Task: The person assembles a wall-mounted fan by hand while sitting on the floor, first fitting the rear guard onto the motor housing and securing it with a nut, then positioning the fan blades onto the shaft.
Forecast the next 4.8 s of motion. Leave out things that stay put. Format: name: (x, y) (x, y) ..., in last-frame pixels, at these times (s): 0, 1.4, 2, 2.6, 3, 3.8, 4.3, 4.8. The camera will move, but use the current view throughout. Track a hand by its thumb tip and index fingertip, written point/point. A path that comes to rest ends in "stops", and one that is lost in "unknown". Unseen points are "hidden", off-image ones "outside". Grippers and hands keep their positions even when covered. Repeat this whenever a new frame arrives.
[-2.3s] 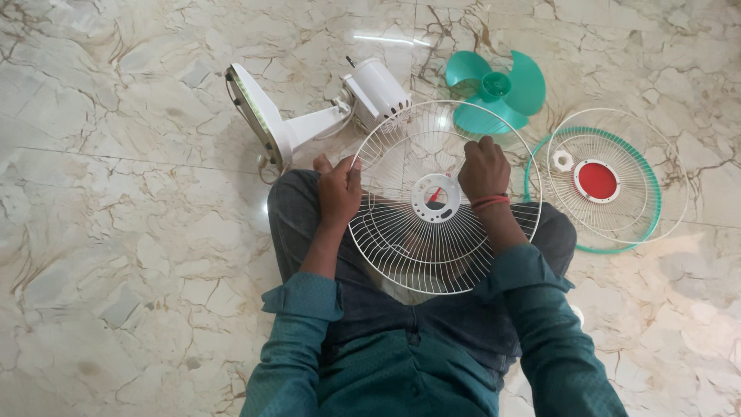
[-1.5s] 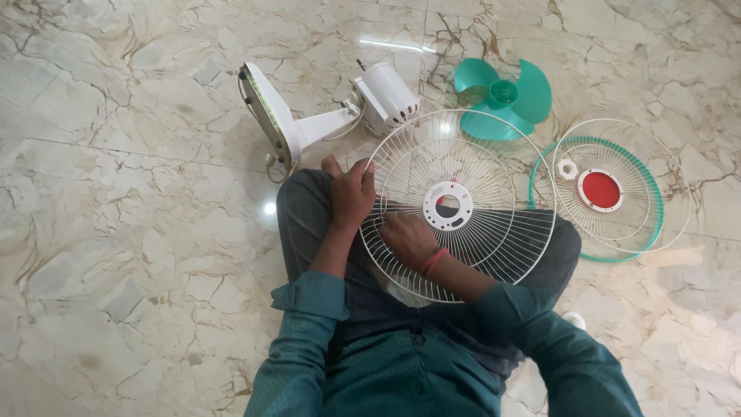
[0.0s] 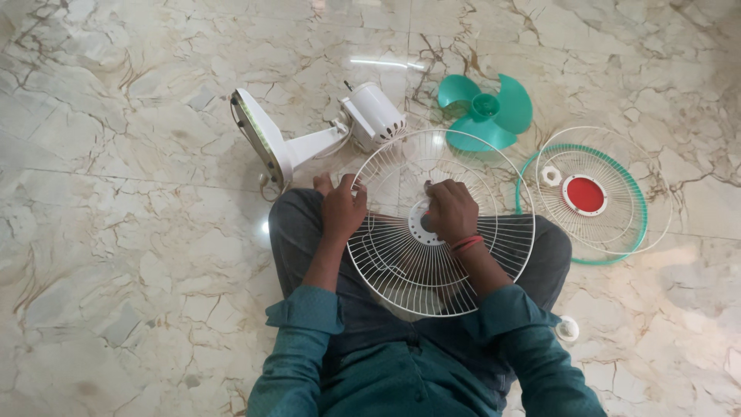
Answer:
white wire rear fan guard: (437, 222) (467, 268) (470, 279) (490, 278) (503, 291) (484, 310) (455, 271) (401, 224)
small grey cleaning rag: (428, 186) (458, 237) (471, 281) (473, 299) (458, 311) (391, 332) (400, 288) (402, 268)
left hand: (363, 187)/(358, 180) (349, 235)/(354, 215) (345, 275)/(347, 253) (334, 277)/(335, 252) (345, 285)/(346, 260) (324, 287)/(331, 264) (341, 251)/(348, 233) (314, 210)/(316, 197)
right hand: (435, 198)/(430, 193) (470, 254)/(469, 256) (480, 292)/(486, 298) (483, 308)/(489, 313) (467, 322)/(471, 323) (403, 345)/(406, 350) (408, 301)/(401, 294) (406, 275)/(407, 258)

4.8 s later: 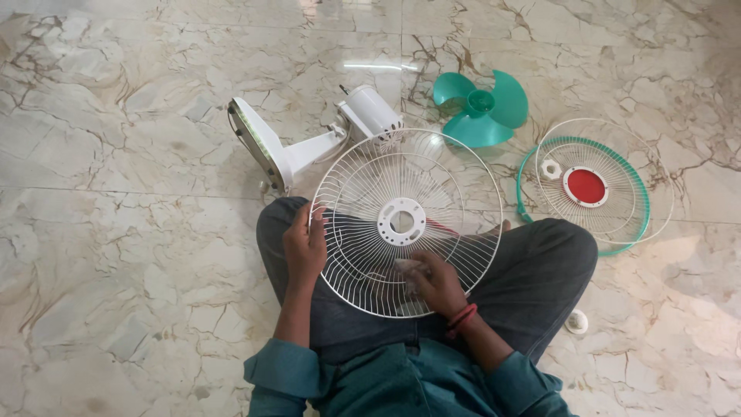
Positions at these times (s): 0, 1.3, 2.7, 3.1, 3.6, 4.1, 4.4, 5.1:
small grey cleaning rag: (406, 266) (429, 182) (411, 159) (395, 156) (389, 185) (402, 167) (399, 167) (399, 175)
left hand: (318, 212)/(319, 200) (319, 215)/(319, 202) (326, 197)/(325, 186) stops
right hand: (412, 273)/(411, 257) (442, 200)/(429, 188) (426, 174)/(412, 161) (402, 174)/(394, 166) (389, 187)/(385, 180) (406, 168)/(408, 158) (411, 177)/(399, 165) (410, 192)/(400, 172)

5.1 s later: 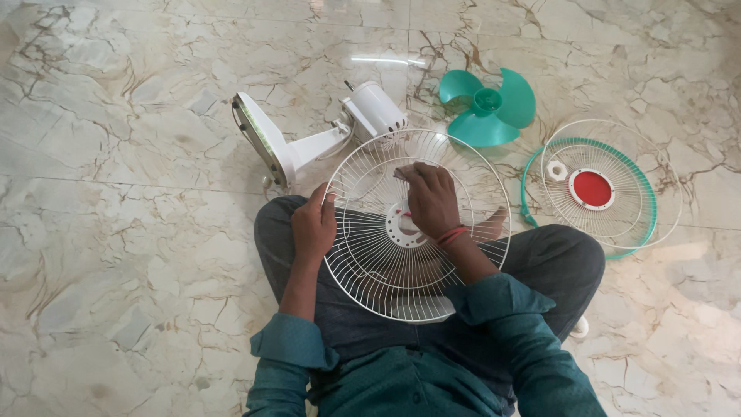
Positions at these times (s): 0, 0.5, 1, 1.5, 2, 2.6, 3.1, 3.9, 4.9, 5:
small grey cleaning rag: (402, 174) (401, 178) (411, 164) (402, 161) (411, 156) (409, 161) (402, 168) (413, 162) (400, 173) (391, 181)
left hand: (331, 196)/(330, 185) (331, 195)/(330, 183) (311, 200)/(315, 183) (309, 196)/(310, 178) (326, 181)/(331, 170) (333, 185)/(337, 177) (333, 186)/(338, 177) (337, 188)/(341, 178) (339, 190)/(341, 179) (339, 190)/(336, 174)
right hand: (413, 191)/(403, 171) (412, 197)/(403, 174) (401, 203)/(405, 168) (388, 205)/(394, 168) (400, 193)/(407, 160) (401, 195)/(405, 162) (391, 203)/(398, 171) (387, 203)/(413, 162) (378, 219)/(394, 175) (376, 229)/(386, 183)

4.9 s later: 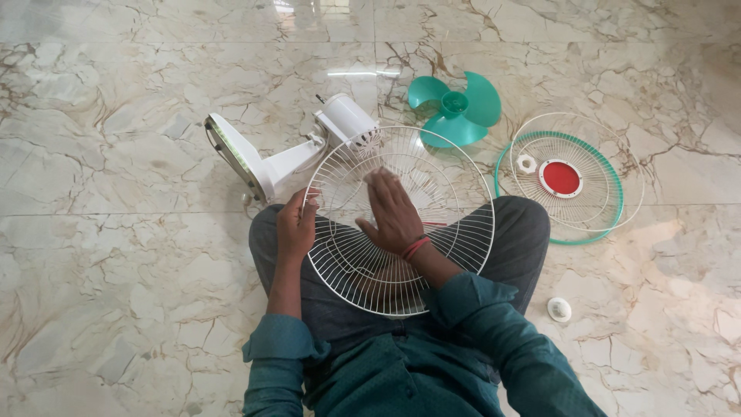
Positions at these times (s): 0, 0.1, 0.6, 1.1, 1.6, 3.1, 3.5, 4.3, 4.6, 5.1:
small grey cleaning rag: (373, 176) (365, 185) (378, 184) (372, 180) (376, 192) (372, 188) (381, 199) (379, 191) (376, 188) (382, 186)
left hand: (314, 198)/(316, 187) (315, 198)/(311, 183) (380, 202)/(380, 189) (361, 198)/(358, 179) (368, 207)/(366, 196) (372, 204)/(364, 192) (378, 222)/(372, 211) (380, 210)/(371, 205) (374, 206)/(368, 194) (377, 205)/(374, 190)
right hand: (357, 223)/(368, 178) (356, 232)/(361, 187) (379, 206)/(379, 200) (381, 208)/(378, 194) (381, 207)/(377, 191) (375, 203)/(381, 183) (375, 201)/(383, 180) (379, 201)/(387, 180) (384, 200)/(392, 178) (408, 187)/(423, 167)

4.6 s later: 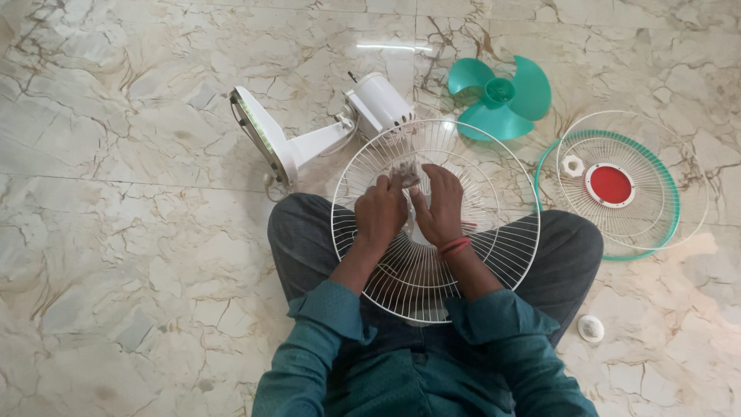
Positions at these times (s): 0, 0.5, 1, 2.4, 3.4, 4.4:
small grey cleaning rag: (405, 175) (412, 174) (407, 170) (429, 182) (419, 177) (396, 171)
left hand: (401, 194)/(396, 180) (405, 194)/(403, 177) (402, 192)/(398, 172) (420, 187)/(422, 173) (437, 211)/(411, 167) (389, 179)/(395, 162)
right hand: (413, 190)/(424, 166) (440, 178)/(459, 157) (442, 179)/(458, 159) (452, 172)/(460, 156) stops

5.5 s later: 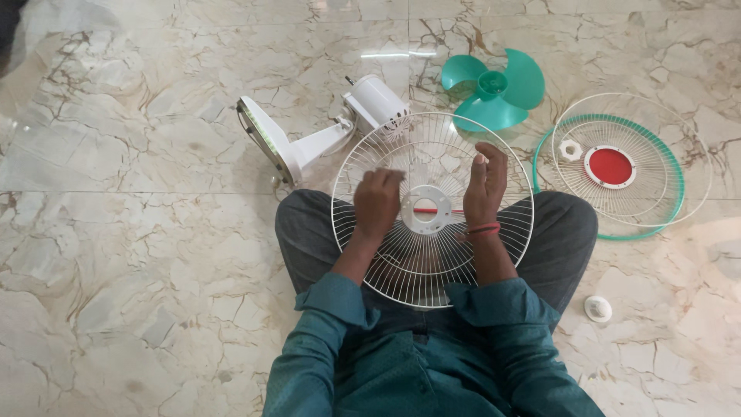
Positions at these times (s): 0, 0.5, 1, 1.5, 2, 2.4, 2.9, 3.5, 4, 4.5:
white wire rear fan guard: (430, 211) (431, 213) (433, 213) (435, 214) (437, 216) (438, 213) (438, 217) (437, 217) (437, 218) (422, 186)
small grey cleaning rag: (399, 177) (402, 180) (400, 179) (438, 182) (435, 124) (363, 158) (363, 164) (351, 183) (347, 207) (343, 230)
left hand: (400, 183)/(405, 178) (399, 184)/(405, 178) (406, 181)/(407, 172) (375, 169)/(368, 147) (351, 176)/(355, 158) (340, 176)/(351, 161) (339, 178)/(352, 164) (339, 175)/(352, 161) (346, 178)/(353, 163) (330, 176)/(327, 156)
right hand: (480, 157)/(478, 147) (482, 160)/(478, 150) (440, 179)/(447, 168) (442, 183)/(449, 180) (433, 126)/(439, 124) (368, 161)/(364, 153) (365, 167)/(360, 160) (358, 198)/(349, 187) (356, 202)/(350, 193) (350, 234)/(348, 230)

